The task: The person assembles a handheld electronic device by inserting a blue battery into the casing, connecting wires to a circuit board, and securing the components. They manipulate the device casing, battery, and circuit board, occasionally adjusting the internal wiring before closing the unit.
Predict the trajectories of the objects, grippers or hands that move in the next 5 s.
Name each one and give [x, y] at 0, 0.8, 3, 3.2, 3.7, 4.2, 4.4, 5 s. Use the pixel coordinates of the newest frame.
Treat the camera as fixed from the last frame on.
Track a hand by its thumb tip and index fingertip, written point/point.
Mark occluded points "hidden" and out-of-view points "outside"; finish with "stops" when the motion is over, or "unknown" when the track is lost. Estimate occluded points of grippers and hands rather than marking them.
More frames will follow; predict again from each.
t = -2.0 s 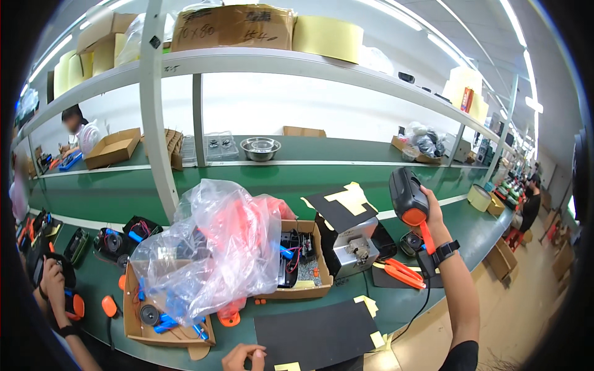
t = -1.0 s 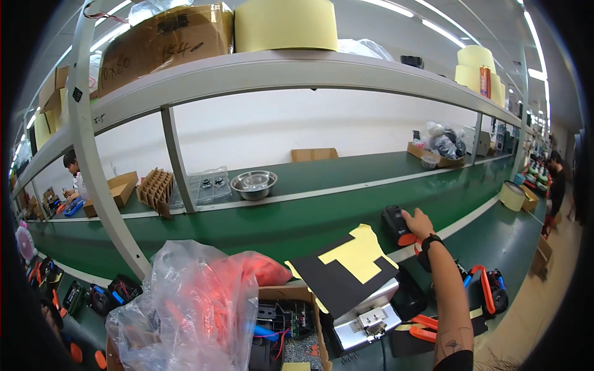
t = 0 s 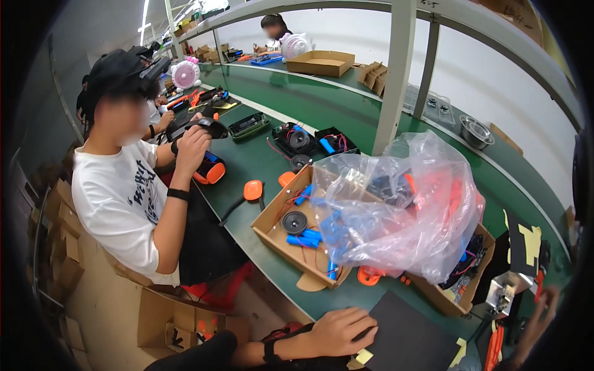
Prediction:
clear plastic bag: [399, 206] [409, 186] [434, 178] stops
open black device casing: [461, 264] [461, 264] [447, 254] [460, 253] [441, 305] [376, 335] [376, 338] [353, 321]
blue cylindrical battery: [463, 256] [463, 256] [456, 246] [474, 245] [453, 295] [385, 334] [381, 336] [369, 315]
left hand: [374, 328]/[372, 324] [326, 276]/[312, 264] [318, 279]/[306, 268] [316, 279]/[306, 267] [356, 330]/[373, 303] [383, 339]/[401, 308] [384, 337]/[400, 310] [375, 297]/[386, 315]
right hand: [521, 314]/[531, 297] [392, 277]/[401, 257] [462, 265]/[477, 260] [475, 269]/[490, 263] [450, 327]/[472, 321] [420, 347]/[433, 335] [410, 345]/[427, 327] [393, 360]/[406, 352]

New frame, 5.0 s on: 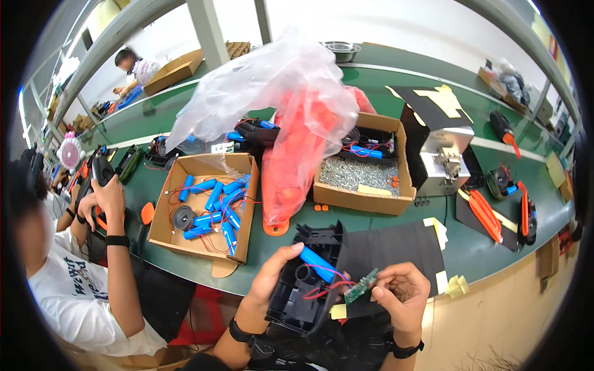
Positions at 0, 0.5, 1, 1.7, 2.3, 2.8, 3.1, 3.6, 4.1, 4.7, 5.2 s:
open black device casing: [305, 278] [335, 275] [335, 274] [335, 276] [330, 277] [331, 276] [333, 276] [330, 281] [326, 280] [329, 277] [342, 250]
blue cylindrical battery: [317, 263] [342, 264] [345, 269] [345, 270] [338, 267] [337, 266] [339, 265] [339, 271] [334, 270] [333, 273] [341, 267]
small green circuit board: [362, 286] [377, 276] [392, 264] [382, 235] [375, 242] [389, 239] [401, 246] [409, 250] hidden hidden hidden
left hand: [296, 243]/[329, 254] [319, 252]/[325, 233] [332, 263]/[335, 237] [332, 265]/[331, 239] [328, 265]/[326, 239] [332, 272]/[325, 237] [330, 270]/[320, 235] [329, 273]/[331, 237] [325, 271]/[320, 239] [326, 278]/[305, 238] [337, 253]/[316, 225]
right hand: [372, 291]/[380, 275] [369, 280]/[372, 253] [381, 277]/[394, 247] [359, 241]/[372, 212] [361, 248]/[373, 241] [383, 236]/[394, 230] [399, 245]/[416, 232] [411, 255]/[424, 228] [365, 273]/[368, 259] [343, 284]/[338, 264] [351, 272]/[351, 261]

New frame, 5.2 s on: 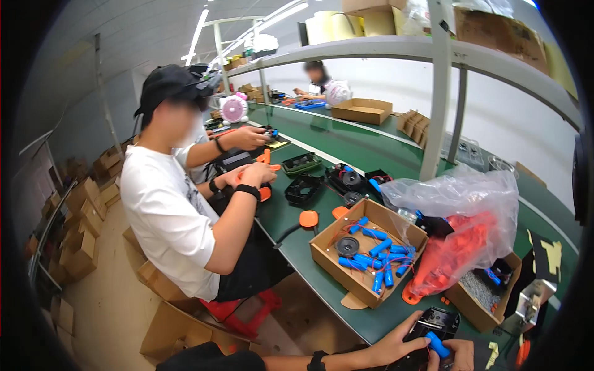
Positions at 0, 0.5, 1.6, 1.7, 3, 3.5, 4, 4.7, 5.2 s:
open black device casing: [430, 339] [440, 317] [419, 338] [419, 338] [415, 334] stops
blue cylindrical battery: [437, 345] hidden [450, 344] [449, 344] [441, 336] [442, 331] [435, 331] [433, 335] [442, 331]
small green circuit board: hidden hidden outside outside [435, 369] [438, 365] outside [441, 363] [440, 365]
left hand: [428, 338]/[426, 311] [437, 333]/[433, 295] [424, 343]/[424, 311] [424, 343]/[423, 311] [420, 336]/[421, 306] stops
right hand: [439, 352]/[448, 343] [456, 348]/[473, 339] [450, 340]/[466, 336] [447, 339]/[463, 334] [433, 352]/[448, 341] [434, 350]/[448, 341] [438, 355]/[451, 347] [436, 361]/[456, 344] [436, 347]/[450, 338]

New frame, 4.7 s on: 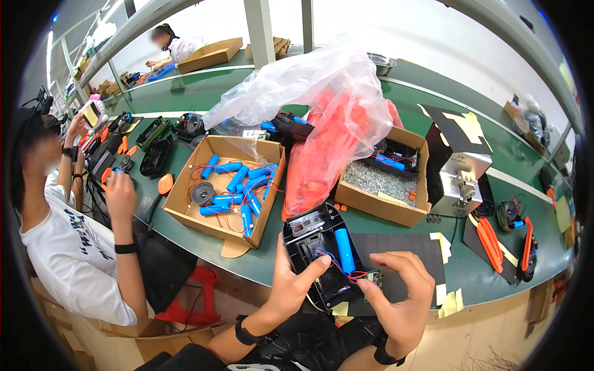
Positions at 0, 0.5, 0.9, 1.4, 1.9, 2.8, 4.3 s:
blue cylindrical battery: [345, 251] [349, 246] [353, 247] [374, 251] [364, 257] [350, 253] [351, 244]
left hand: [327, 257]/[305, 226] [328, 258]/[307, 225] [330, 260]/[309, 225] [337, 259]/[316, 229] stops
right hand: [363, 282]/[377, 256] [355, 266]/[364, 252] [365, 252]/[375, 240] [383, 252]/[419, 234] [355, 255]/[381, 235] [352, 255]/[355, 233] [348, 251]/[358, 221]

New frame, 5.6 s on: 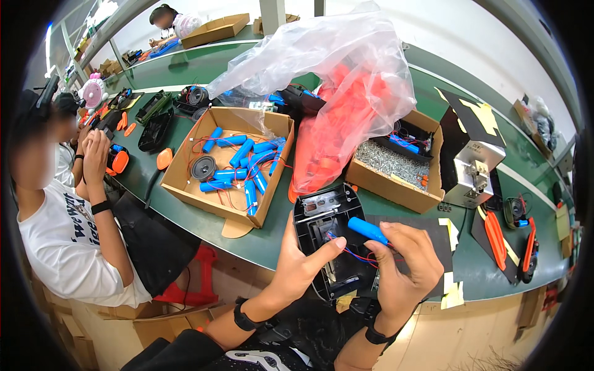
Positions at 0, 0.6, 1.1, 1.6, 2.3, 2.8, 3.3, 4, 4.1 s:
open black device casing: [333, 241] [326, 238] [326, 235] [324, 237] [327, 237] [326, 235] [327, 236] [348, 245] [349, 245]
blue cylindrical battery: [368, 231] [358, 235] [353, 221] [353, 224] [353, 223] [352, 222] [353, 222] [371, 239] [373, 241]
small green circuit board: hidden [373, 276] [382, 263] [376, 271] [383, 270] [380, 270] [377, 273] [416, 260] [418, 258]
left hand: [343, 241]/[322, 205] [341, 242]/[318, 210] [341, 241]/[314, 206] [340, 242]/[313, 207] [341, 240]/[314, 208] [339, 237]/[312, 205] [335, 232]/[311, 202] [350, 231]/[341, 206] [352, 231]/[340, 204]
right hand: [370, 242]/[385, 224] [373, 252]/[383, 252] [357, 246]/[369, 246] [371, 259]/[382, 243] [361, 252]/[368, 244] [356, 258]/[365, 238] [397, 243]/[385, 220] [404, 266]/[409, 251] [407, 261]/[411, 246]

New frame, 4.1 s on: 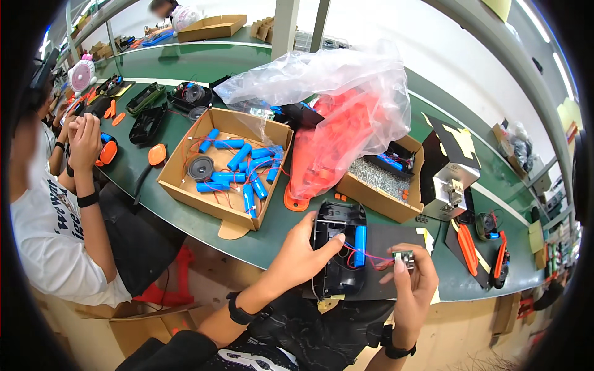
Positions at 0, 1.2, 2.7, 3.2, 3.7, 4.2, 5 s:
small green circuit board: [402, 260] [362, 205] [338, 217] stops
left hand: [342, 236]/[331, 212] [334, 245]/[336, 229] [329, 241]/[326, 207] [328, 240]/[327, 208] unknown
right hand: [392, 262]/[395, 250] [358, 210]/[360, 197] [348, 223]/[346, 208] [353, 223]/[347, 207] stops

